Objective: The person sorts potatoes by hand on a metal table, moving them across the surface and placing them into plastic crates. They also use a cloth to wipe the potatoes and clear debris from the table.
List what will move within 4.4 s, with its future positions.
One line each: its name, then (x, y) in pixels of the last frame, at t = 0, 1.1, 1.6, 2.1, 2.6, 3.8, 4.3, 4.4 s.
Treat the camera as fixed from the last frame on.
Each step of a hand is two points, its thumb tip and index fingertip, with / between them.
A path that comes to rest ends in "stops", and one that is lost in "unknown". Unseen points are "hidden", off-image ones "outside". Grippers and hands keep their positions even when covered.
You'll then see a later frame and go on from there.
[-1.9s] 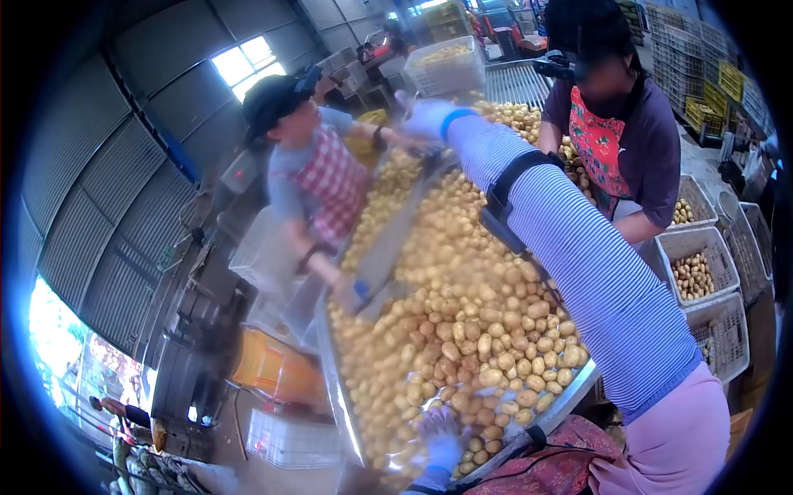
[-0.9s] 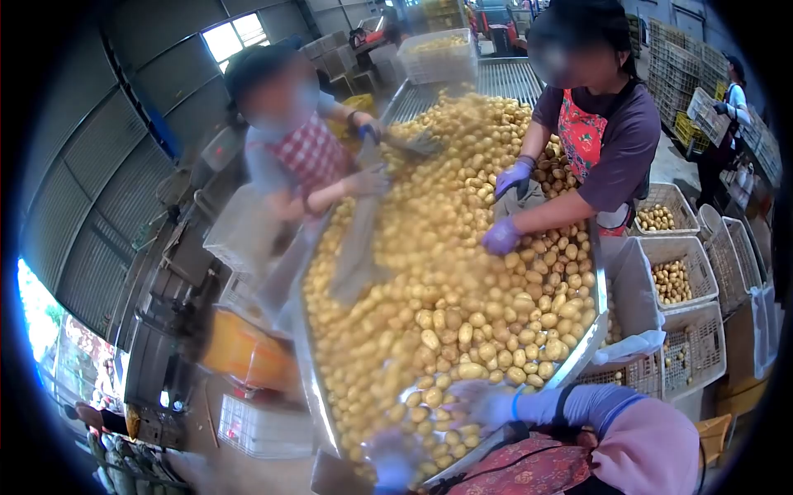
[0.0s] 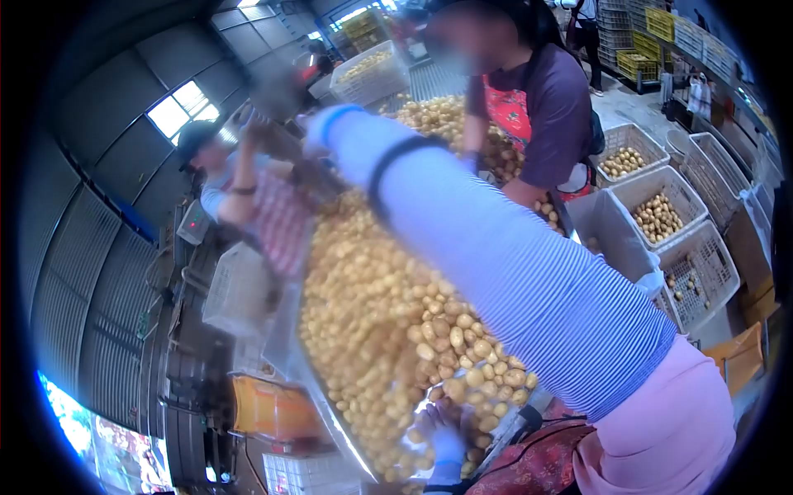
left hand: (468, 415)/(438, 402) (449, 434)/(421, 422) (455, 434)/(427, 420) (453, 437)/(420, 427) (489, 406)/(455, 391) (444, 320)/(421, 309) (468, 377)/(448, 356) (479, 410)/(463, 389)
right hand: (318, 155)/(317, 140) (491, 396)/(474, 383) (509, 181)/(505, 170) (392, 168)/(388, 147) (489, 388)/(468, 374) (441, 296)/(422, 291) (468, 330)/(454, 301) (486, 361)/(468, 332)

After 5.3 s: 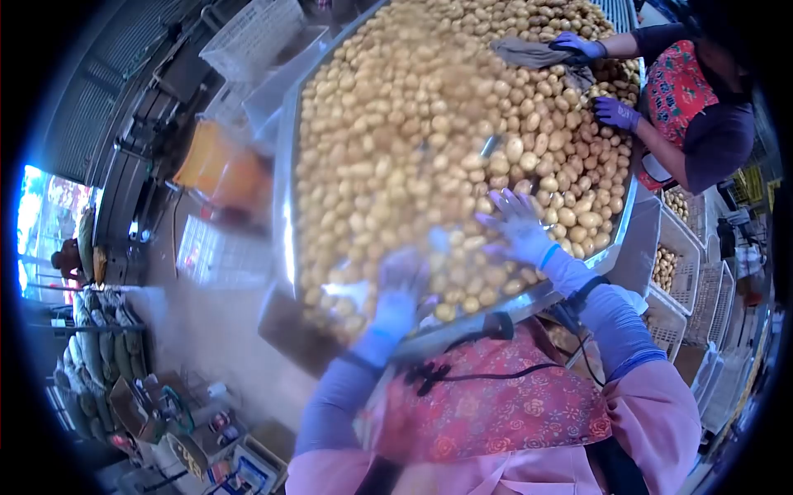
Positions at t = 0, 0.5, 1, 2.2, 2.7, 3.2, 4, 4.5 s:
left hand: (432, 300)/(422, 266) (410, 300)/(399, 269) (421, 272)/(425, 262) (604, 326)/(628, 303) (414, 253)/(394, 229) (413, 268)/(397, 238) (425, 222)/(416, 210) (519, 283)/(525, 263)
right hand: (490, 251)/(479, 224) (446, 296)/(433, 280) (451, 227)/(447, 226) (610, 347)/(605, 344) (558, 285)/(564, 259) (461, 287)/(449, 267) (511, 252)/(504, 245) (561, 289)/(552, 285)

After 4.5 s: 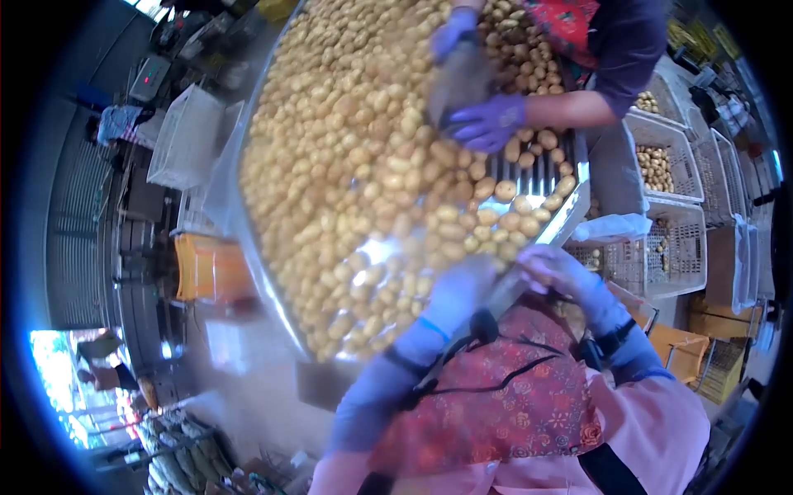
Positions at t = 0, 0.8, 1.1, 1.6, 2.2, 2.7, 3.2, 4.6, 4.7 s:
small yellow potato: hidden hidden hidden hidden hidden hidden (574, 299) (636, 201) (701, 214)
left hand: (486, 276)/(484, 254) (433, 329)/(425, 298) (435, 281)/(414, 254) (414, 338)/(393, 312) (405, 314)/(392, 292) (430, 325)/(433, 306) (463, 314)/(458, 281) (417, 194)/(406, 175) (364, 192)/(351, 181)
right hand: (527, 266)/(518, 264) (610, 304)/(603, 295) (508, 249)/(494, 236) (472, 197)/(466, 193) (457, 208)/(450, 195) (609, 299)/(605, 279) (567, 294)/(559, 285) (627, 201)/(618, 193) (687, 207)/(691, 200)

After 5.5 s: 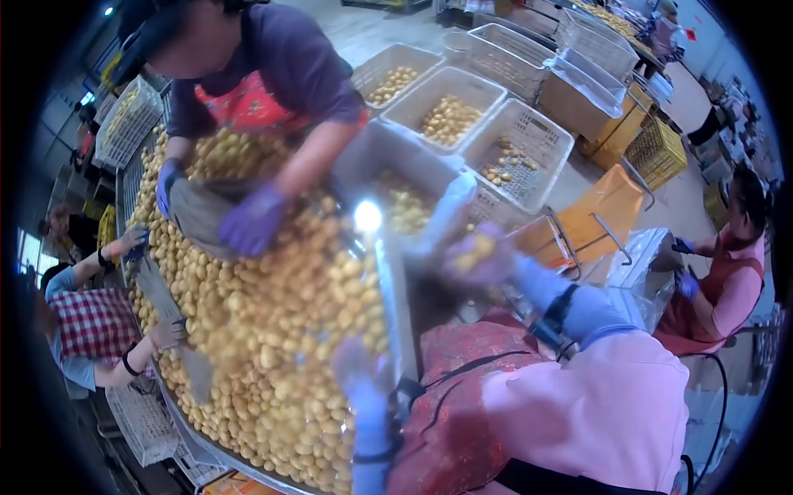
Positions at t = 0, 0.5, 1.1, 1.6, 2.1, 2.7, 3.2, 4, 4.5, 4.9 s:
left hand: (381, 365)/(355, 344) (362, 397)/(331, 401) (368, 454)/(341, 456) (376, 448)/(343, 452) (352, 431)/(320, 438) (354, 448)/(325, 451) (331, 397)/(302, 413) (322, 356)/(308, 348) (351, 362)/(341, 349) (384, 396)/(370, 382)
right hand: (483, 225)/(472, 245) (433, 249)/(423, 234) (378, 401)/(352, 407) (379, 405)/(347, 408) (355, 379)/(320, 372) (378, 424)/(352, 430) (324, 364)/(322, 357) (389, 335)/(381, 334) (459, 198)/(439, 200) (431, 315)/(421, 313)

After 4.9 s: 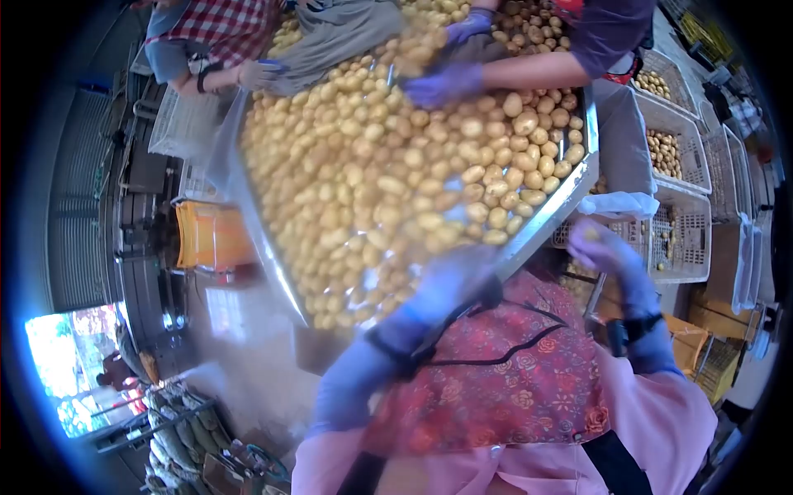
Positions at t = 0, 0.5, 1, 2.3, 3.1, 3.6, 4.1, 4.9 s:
left hand: (487, 275)/(491, 252) (452, 268)/(447, 247) (432, 294)/(425, 265) (465, 193)/(443, 160) (398, 316)/(386, 285) (408, 297)/(387, 271) (359, 214)/(342, 199) (355, 200)/(342, 186)
right hand: (572, 257)/(564, 247) (470, 205)/(469, 163) (583, 256)/(576, 252) (487, 173)/(481, 152) (492, 253)/(472, 239) (420, 238)/(409, 225) (451, 198)/(432, 198) (492, 232)/(474, 213)

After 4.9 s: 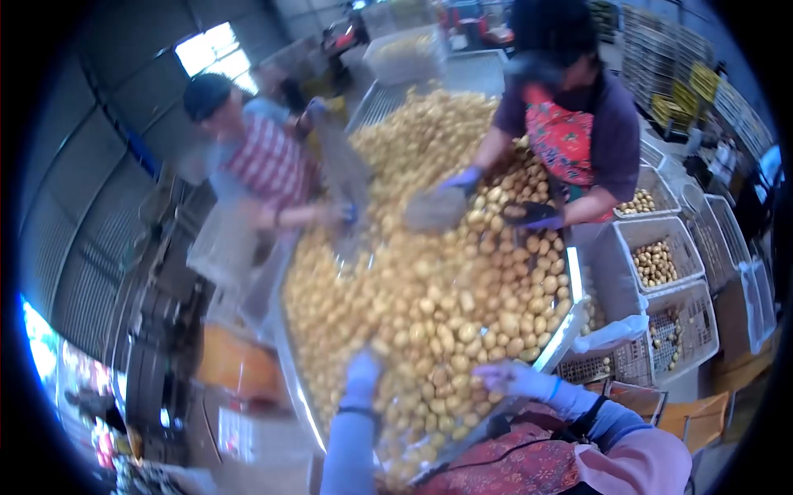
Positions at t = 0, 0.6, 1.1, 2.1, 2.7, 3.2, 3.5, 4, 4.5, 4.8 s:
small yellow potato: hidden (556, 354) (648, 342) hidden hidden hidden hidden hidden hidden hidden
left hand: (382, 362)/(371, 349) (474, 413)/(468, 388) (442, 437)/(442, 416) (452, 406)/(421, 377) (398, 295)/(388, 276) (385, 336)/(383, 327) (396, 327)/(393, 323) (389, 324)/(389, 317) (374, 318)/(371, 318) (443, 338)/(442, 329)
right hand: (491, 384)/(478, 372) (552, 341)/(547, 336) (640, 336)/(643, 324) (468, 377)/(458, 350) (442, 266)/(435, 247) (434, 287)/(426, 276) (410, 314)/(407, 312) (431, 327)/(424, 324) (421, 343)/(416, 339) (477, 327)/(457, 330)

